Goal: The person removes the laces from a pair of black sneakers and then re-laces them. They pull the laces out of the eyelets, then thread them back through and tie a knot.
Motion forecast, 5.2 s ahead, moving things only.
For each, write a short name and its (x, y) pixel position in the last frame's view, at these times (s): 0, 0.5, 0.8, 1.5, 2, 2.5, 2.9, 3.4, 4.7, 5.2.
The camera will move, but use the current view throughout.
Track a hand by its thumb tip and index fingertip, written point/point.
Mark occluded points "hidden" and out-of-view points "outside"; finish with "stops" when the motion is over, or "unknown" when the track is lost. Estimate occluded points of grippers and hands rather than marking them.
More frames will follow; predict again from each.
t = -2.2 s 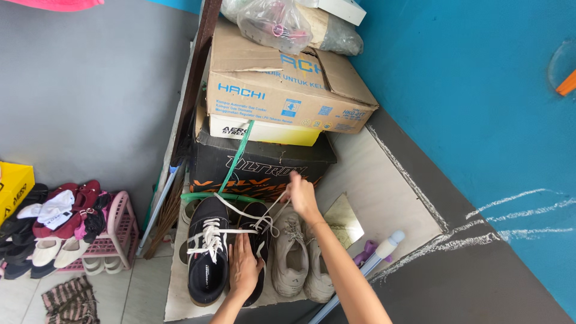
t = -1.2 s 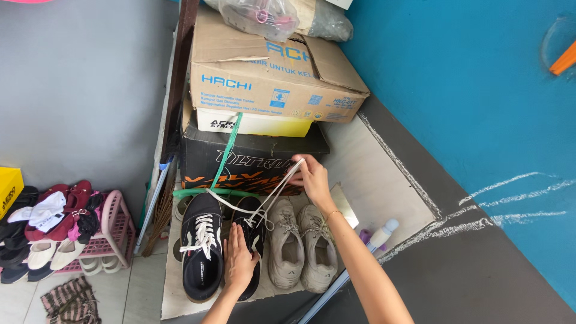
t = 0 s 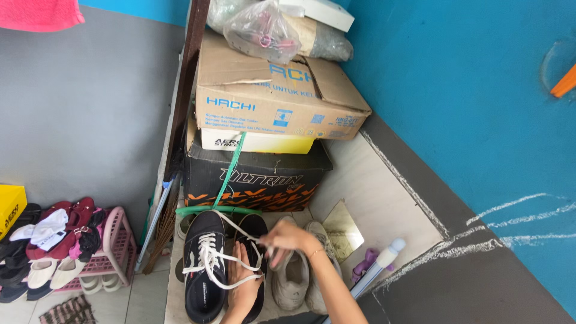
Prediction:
white shoelace: (250, 252) (254, 248) (250, 253) (356, 141) (366, 144) (325, 194) (322, 204) (222, 267) (161, 289) (172, 294)
left hand: (263, 277)/(241, 243) (262, 275)/(241, 243) (261, 276)/(240, 243) (259, 273)/(238, 243) (267, 272)/(241, 241) (317, 240)/(282, 190) (271, 200)/(268, 217) (250, 195)/(243, 204) (172, 244)/(172, 242) (175, 252)/(174, 253)
right hand: (267, 237)/(265, 241) (287, 237)/(290, 235) (252, 240)/(255, 239) (481, 47)/(453, 66) (352, 125)/(344, 126) (297, 141)/(305, 172) (435, 135)/(436, 162) (204, 284)/(213, 219) unknown

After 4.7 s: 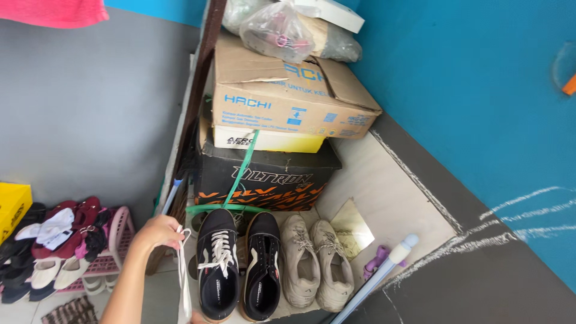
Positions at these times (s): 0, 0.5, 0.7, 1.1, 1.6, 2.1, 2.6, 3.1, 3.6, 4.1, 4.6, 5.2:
white shoelace: (184, 274) (190, 283) (191, 284) (193, 286) (195, 270) stops
white shoelace: (220, 252) (220, 252) (220, 252) (220, 252) (225, 246) (234, 248) (228, 247) (228, 245) (230, 242) (230, 248) (229, 245) (231, 243)
left hand: (187, 235)/(186, 233) (188, 243)/(186, 244) (188, 246)/(186, 246) (192, 243)/(180, 247) (192, 238)/(189, 235) (242, 312)/(247, 284) (228, 262)/(225, 256) (230, 264)/(225, 253) (231, 246)/(229, 245) (189, 246)/(178, 253) (234, 279)/(228, 274) (242, 298)/(237, 269)

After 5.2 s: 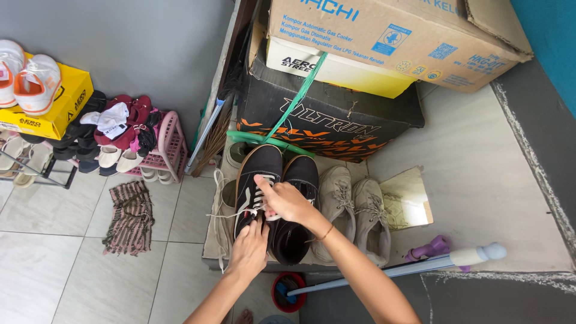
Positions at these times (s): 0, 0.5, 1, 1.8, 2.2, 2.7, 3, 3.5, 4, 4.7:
right hand: (256, 185)/(273, 207) (268, 177)/(271, 166) (337, 144)/(348, 117) (259, 218)/(261, 214) (267, 203)/(262, 210) (253, 211)/(258, 210) (261, 189)/(266, 202) (271, 180)/(264, 187) (332, 138)/(339, 131) (258, 209)/(263, 210)

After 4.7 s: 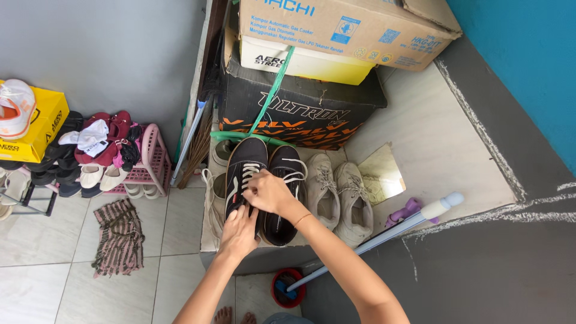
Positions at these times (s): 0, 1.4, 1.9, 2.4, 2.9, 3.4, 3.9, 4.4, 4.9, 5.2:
white shoelace: (249, 178) (252, 178) (251, 178) (253, 178) (254, 180) (249, 184) (250, 188) (258, 186) (245, 183) (247, 185)
left hand: (256, 239)/(253, 210) (255, 240)/(253, 209) (257, 238)/(251, 210) (248, 197)/(247, 191) (243, 187)/(246, 193) (250, 198)/(247, 197) (239, 193)/(236, 192) (251, 195)/(254, 185) (190, 136)/(191, 133) (217, 180)/(209, 172)
right hand: (250, 193)/(255, 194) (287, 128)/(277, 140) (279, 156)/(294, 149) (251, 209)/(261, 190) (257, 208)/(262, 197) (256, 213)/(261, 199) (258, 218)/(264, 193) (258, 216)/(264, 193) (253, 212)/(262, 193) (252, 210)/(263, 192)

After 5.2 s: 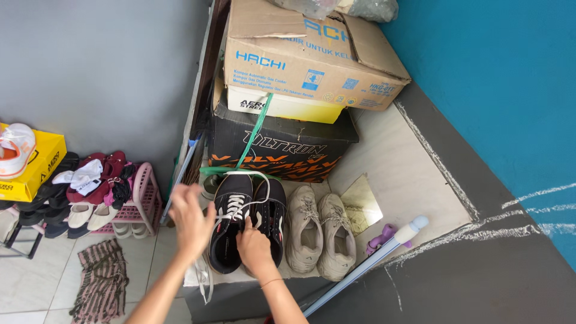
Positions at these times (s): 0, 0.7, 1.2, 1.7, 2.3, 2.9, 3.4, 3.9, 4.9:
white shoelace: (235, 209) (232, 211) (233, 209) (231, 211) (233, 207) (234, 207) (231, 209) (229, 212) (239, 197)
left hand: (209, 207)/(201, 200) (240, 252)/(235, 227) (238, 254)/(237, 231) (239, 256)/(233, 233) (237, 256)/(234, 231) (238, 253)/(237, 225) stops
right hand: (241, 235)/(251, 218) (243, 234)/(231, 229) (246, 226)/(243, 219) (236, 198)/(244, 214) (246, 166)/(250, 167) (250, 205)/(250, 197) (234, 212)/(244, 212) (234, 203)/(245, 216) (270, 164)/(253, 168)

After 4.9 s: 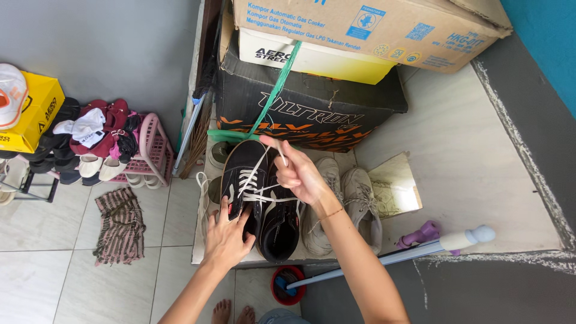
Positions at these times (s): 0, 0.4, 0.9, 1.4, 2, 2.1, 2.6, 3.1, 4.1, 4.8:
left hand: (249, 236)/(248, 204) (248, 237)/(247, 206) (237, 220)/(240, 219) (238, 190)/(237, 191) (236, 164)/(239, 183) (231, 156)/(237, 175) (177, 146)/(227, 147) outside/(45, 129) (261, 250)/(250, 215) (258, 239)/(251, 212)
right hand: (291, 142)/(269, 146) (343, 121)/(335, 124) (245, 217)/(259, 210) (252, 220)/(267, 198) (246, 213)/(264, 200) (251, 214)/(264, 200) (253, 212)/(265, 197) (253, 217)/(264, 196) (251, 233)/(247, 228) (253, 181)/(258, 193)

